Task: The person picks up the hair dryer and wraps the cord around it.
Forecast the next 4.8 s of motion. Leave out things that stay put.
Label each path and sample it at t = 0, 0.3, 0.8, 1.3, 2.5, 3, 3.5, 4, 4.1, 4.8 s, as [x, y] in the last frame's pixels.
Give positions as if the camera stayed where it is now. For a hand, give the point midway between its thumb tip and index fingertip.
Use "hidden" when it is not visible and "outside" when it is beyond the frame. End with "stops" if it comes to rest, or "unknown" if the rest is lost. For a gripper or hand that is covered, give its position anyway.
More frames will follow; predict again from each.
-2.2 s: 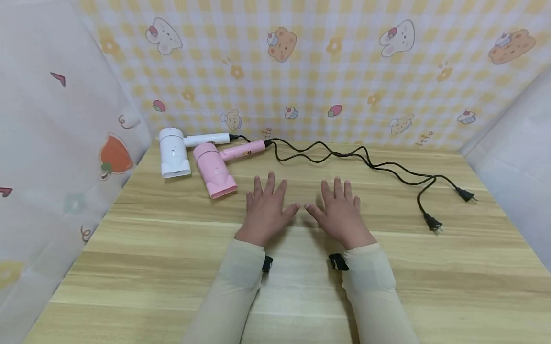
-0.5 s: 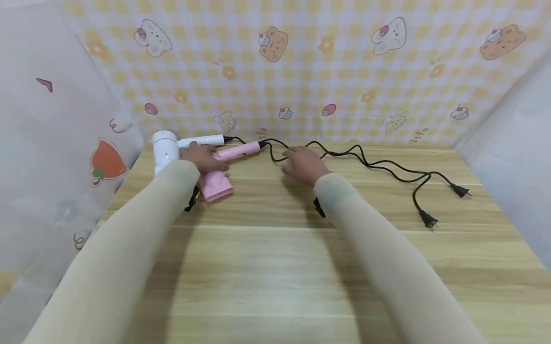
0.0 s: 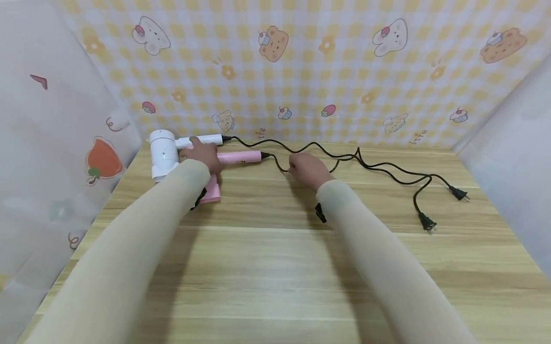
pink hair dryer with black cord: [215, 161] [211, 158] [231, 158] [238, 172] [241, 175] [249, 179] [252, 180] [254, 181] [254, 181] [258, 184]
left hand: [213, 160] [209, 154] [230, 153] [238, 171] [239, 174] [245, 178] [249, 178] [252, 179] [252, 179] [256, 182]
right hand: [288, 170] [308, 171] [312, 177] [315, 174] [309, 188] [314, 201] [312, 199] [321, 184] [322, 181] [330, 178]

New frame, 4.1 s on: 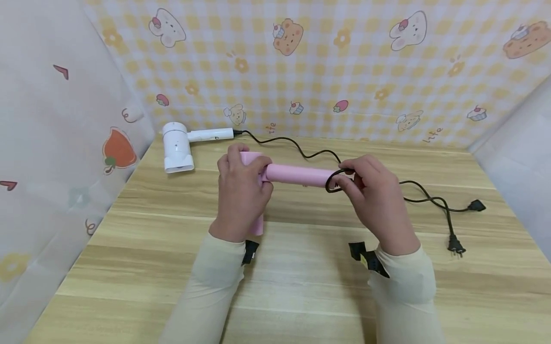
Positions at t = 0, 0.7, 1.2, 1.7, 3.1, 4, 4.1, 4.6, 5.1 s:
right hand: [335, 176] [343, 173] [340, 178] [332, 189] [328, 198] [340, 173] [340, 172] [344, 172] [346, 169]

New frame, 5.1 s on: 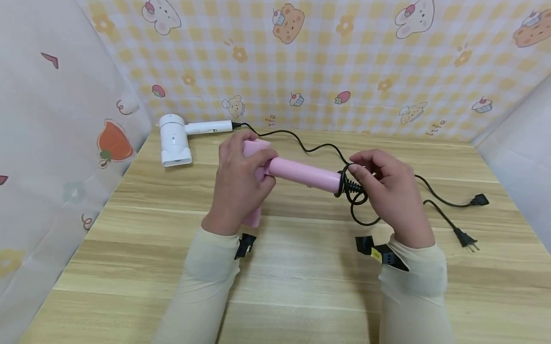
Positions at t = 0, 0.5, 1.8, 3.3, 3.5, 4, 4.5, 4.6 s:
right hand: [349, 164] [345, 168] [334, 180] [332, 192] [334, 187] [336, 179] [339, 172] [340, 172]

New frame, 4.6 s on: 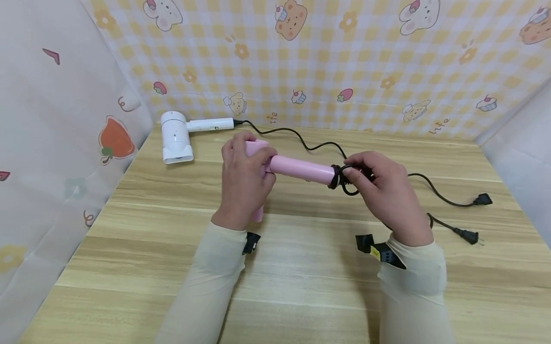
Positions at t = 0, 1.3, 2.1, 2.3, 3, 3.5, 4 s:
pink hair dryer with black cord: [270, 166] [271, 167] [269, 163] [270, 163] [267, 162] [260, 160] [260, 162]
right hand: [342, 170] [347, 163] [342, 169] [346, 170] [335, 182] [321, 186] [326, 196]

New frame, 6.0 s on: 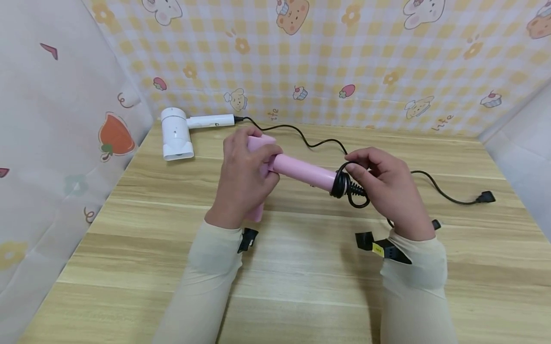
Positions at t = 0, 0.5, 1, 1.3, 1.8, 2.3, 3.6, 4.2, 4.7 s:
pink hair dryer with black cord: [273, 165] [271, 162] [269, 160] [265, 158] [262, 157] [260, 157] [266, 161] [269, 162] [271, 163]
left hand: [272, 163] [272, 160] [268, 157] [265, 155] [263, 155] [260, 155] [265, 158] [267, 159] [270, 160]
right hand: [345, 163] [341, 167] [344, 178] [337, 181] [324, 183] [321, 192] [333, 175] [338, 166] [345, 167]

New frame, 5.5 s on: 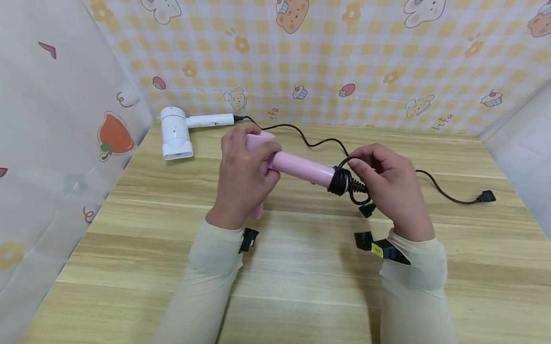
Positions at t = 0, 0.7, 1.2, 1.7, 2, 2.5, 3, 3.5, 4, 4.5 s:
pink hair dryer with black cord: [274, 163] [273, 164] [269, 160] [264, 157] [262, 156] [260, 156] [259, 156] [259, 156] [266, 161] [271, 164]
left hand: [272, 160] [274, 161] [270, 157] [267, 155] [266, 155] [263, 153] [261, 154] [261, 154] [267, 158] [270, 161]
right hand: [347, 160] [339, 165] [341, 178] [333, 179] [324, 178] [324, 191] [326, 195] [330, 182] [332, 172] [336, 168]

